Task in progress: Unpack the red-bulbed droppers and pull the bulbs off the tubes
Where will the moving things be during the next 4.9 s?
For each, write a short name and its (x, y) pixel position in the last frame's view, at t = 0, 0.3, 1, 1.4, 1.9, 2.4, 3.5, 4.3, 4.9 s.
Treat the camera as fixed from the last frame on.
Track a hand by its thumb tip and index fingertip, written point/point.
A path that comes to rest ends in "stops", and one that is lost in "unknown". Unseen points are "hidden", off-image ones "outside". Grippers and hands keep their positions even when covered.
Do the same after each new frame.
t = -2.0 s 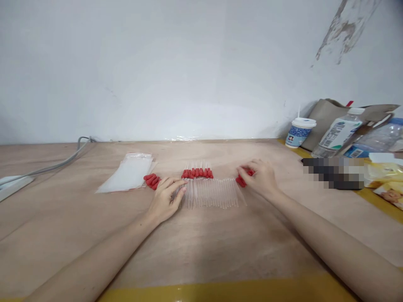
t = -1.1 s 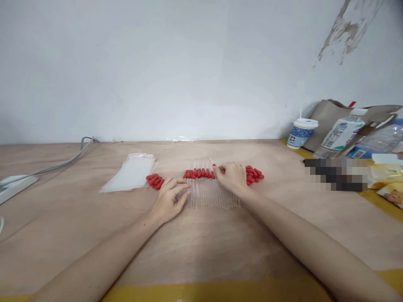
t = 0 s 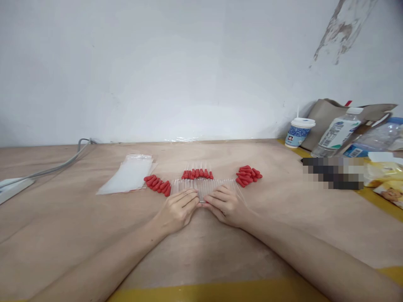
red rubber bulb: (207, 204) (215, 195) (233, 178) (243, 167) (250, 169) (254, 171) hidden hidden hidden
clear dropper tube: (201, 204) (201, 205) (202, 206) (187, 191) (204, 185) hidden hidden hidden hidden
red rubber bulb: hidden hidden hidden hidden hidden (206, 173) (206, 172) (208, 192) (205, 208)
clear dropper tube: hidden hidden hidden hidden hidden (205, 165) (205, 164) (219, 192) (209, 208)
left hand: (198, 205)/(202, 201) (197, 208)/(202, 205) (196, 209)/(200, 207) (182, 194)/(188, 189) (197, 190)/(206, 186) (211, 204)/(210, 185) (187, 199)/(190, 194) (188, 199)/(193, 189) (203, 209)/(208, 202)
right hand: (206, 205)/(204, 202) (208, 208)/(204, 204) (214, 208)/(207, 206) (243, 171)/(241, 168) (250, 170)/(248, 169) (254, 164)/(254, 168) (209, 169)/(205, 170) (224, 190)/(216, 189) (211, 209)/(207, 207)

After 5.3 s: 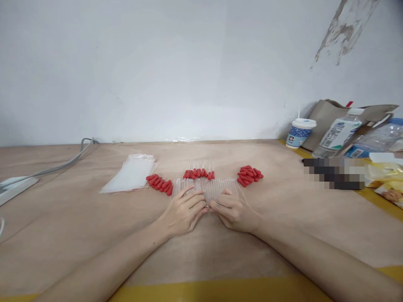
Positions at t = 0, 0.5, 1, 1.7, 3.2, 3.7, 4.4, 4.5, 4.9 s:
red rubber bulb: (205, 210) (203, 211) (177, 189) (153, 169) hidden hidden hidden hidden hidden
clear dropper tube: (210, 210) (209, 211) (224, 192) (236, 183) hidden hidden hidden hidden hidden
red rubber bulb: hidden hidden hidden hidden (194, 173) (195, 195) (205, 206) (205, 207) (204, 212)
clear dropper tube: hidden hidden hidden hidden (195, 165) (212, 188) (209, 206) (209, 207) (209, 212)
left hand: (205, 209)/(207, 208) (203, 211)/(203, 211) (192, 203)/(194, 202) (152, 171)/(149, 166) (196, 170)/(190, 175) (190, 199)/(190, 195) (205, 210)/(210, 204) (205, 210)/(209, 205) (204, 213)/(209, 211)
right hand: (217, 207)/(212, 210) (218, 210)/(214, 211) (232, 198)/(227, 195) (241, 189)/(237, 187) (237, 186)/(239, 191) (229, 197)/(224, 183) (214, 209)/(210, 208) (212, 211)/(208, 207) (214, 213)/(209, 211)

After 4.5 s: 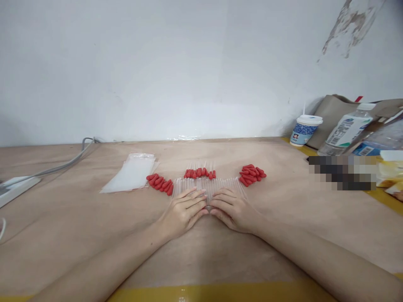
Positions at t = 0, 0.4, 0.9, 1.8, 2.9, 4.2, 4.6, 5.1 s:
red rubber bulb: (206, 207) (204, 212) (204, 213) (161, 176) hidden hidden hidden hidden
clear dropper tube: (210, 207) (209, 212) (210, 213) (236, 183) hidden hidden hidden hidden
red rubber bulb: hidden hidden hidden hidden (203, 171) (203, 202) (209, 207) (207, 211)
clear dropper tube: hidden hidden hidden hidden (205, 164) (215, 202) (212, 207) (212, 211)
left hand: (206, 211)/(210, 205) (205, 213)/(210, 211) (203, 218)/(209, 213) (163, 177)/(162, 171) (204, 181)/(202, 177) (197, 205)/(201, 199) (208, 211)/(213, 204) (207, 215)/(212, 210)
right hand: (213, 211)/(209, 207) (215, 214)/(210, 212) (217, 216)/(213, 213) (240, 186)/(237, 185) (238, 206)/(233, 188) (219, 203)/(217, 199) (215, 208)/(213, 205) (215, 213)/(217, 214)

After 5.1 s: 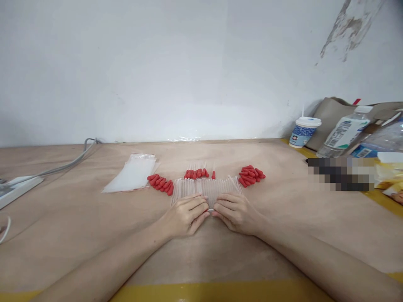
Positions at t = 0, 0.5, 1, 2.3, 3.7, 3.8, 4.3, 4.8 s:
red rubber bulb: (207, 211) (204, 214) (151, 167) hidden hidden hidden hidden hidden
clear dropper tube: (212, 211) (211, 214) (242, 175) hidden hidden hidden hidden hidden
red rubber bulb: (213, 175) (213, 175) (213, 175) (213, 175) (202, 204) (203, 205) (207, 207) (206, 212)
clear dropper tube: (213, 166) (213, 166) (213, 166) (213, 166) (212, 204) (213, 205) (211, 207) (211, 212)
left hand: (206, 214)/(212, 210) (202, 218)/(208, 215) (153, 170)/(156, 166) (201, 182)/(201, 179) (201, 209)/(201, 206) (204, 211)/(205, 203) (207, 211)/(212, 207) (205, 214)/(210, 214)
right hand: (215, 212)/(217, 214) (218, 216)/(216, 213) (247, 180)/(242, 175) (236, 213)/(230, 191) (217, 207)/(213, 201) (218, 206)/(214, 203) (214, 212)/(208, 206) (217, 214)/(216, 215)

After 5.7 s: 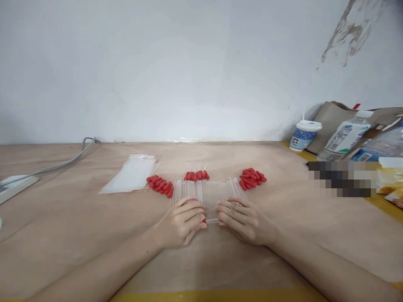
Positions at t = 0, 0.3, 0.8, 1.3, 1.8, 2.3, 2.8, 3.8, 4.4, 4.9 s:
red rubber bulb: (204, 221) (186, 187) (149, 166) (147, 177) stops
clear dropper tube: (213, 221) (233, 184) (233, 188) hidden hidden hidden hidden hidden hidden hidden
red rubber bulb: hidden hidden hidden hidden (204, 174) (204, 173) (204, 174) (208, 208) (209, 213) (206, 218)
clear dropper tube: hidden hidden hidden hidden (205, 166) (205, 165) (215, 163) (212, 208) (213, 213) (213, 218)
left hand: (204, 223)/(207, 222) (184, 190)/(188, 186) (150, 167)/(146, 166) (149, 170)/(147, 175) (154, 169)/(154, 169) (206, 175)/(202, 173) (202, 175)/(200, 177) (208, 211)/(214, 205) (207, 217)/(213, 212) (205, 221)/(211, 215)
right hand: (223, 222)/(219, 219) (236, 191)/(231, 185) (234, 188)/(231, 189) (222, 203)/(228, 193) (233, 190)/(235, 192) (239, 185)/(243, 195) (242, 183)/(239, 181) (215, 212)/(211, 205) (216, 215)/(213, 213) (219, 220)/(216, 217)

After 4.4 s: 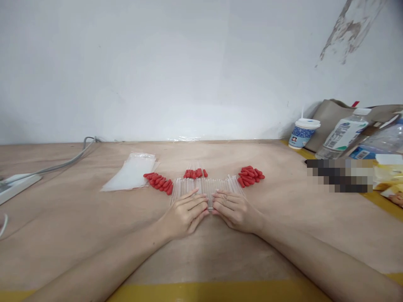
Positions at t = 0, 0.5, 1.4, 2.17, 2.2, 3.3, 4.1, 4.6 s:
red rubber bulb: (207, 209) (204, 214) (149, 165) (149, 174) stops
clear dropper tube: (211, 209) (211, 214) (230, 184) hidden hidden hidden hidden hidden
left hand: (205, 213)/(211, 209) (203, 217)/(209, 212) (148, 167)/(145, 162) (149, 169)/(147, 172) (149, 169)/(146, 172) (141, 165)/(141, 169) (203, 173)/(196, 173) (190, 180)/(189, 178)
right hand: (215, 212)/(212, 210) (217, 216)/(215, 213) (232, 186)/(229, 188) (226, 216)/(222, 189) (226, 215)/(222, 189) (225, 206)/(225, 186) (228, 199)/(228, 184) (238, 183)/(238, 168)

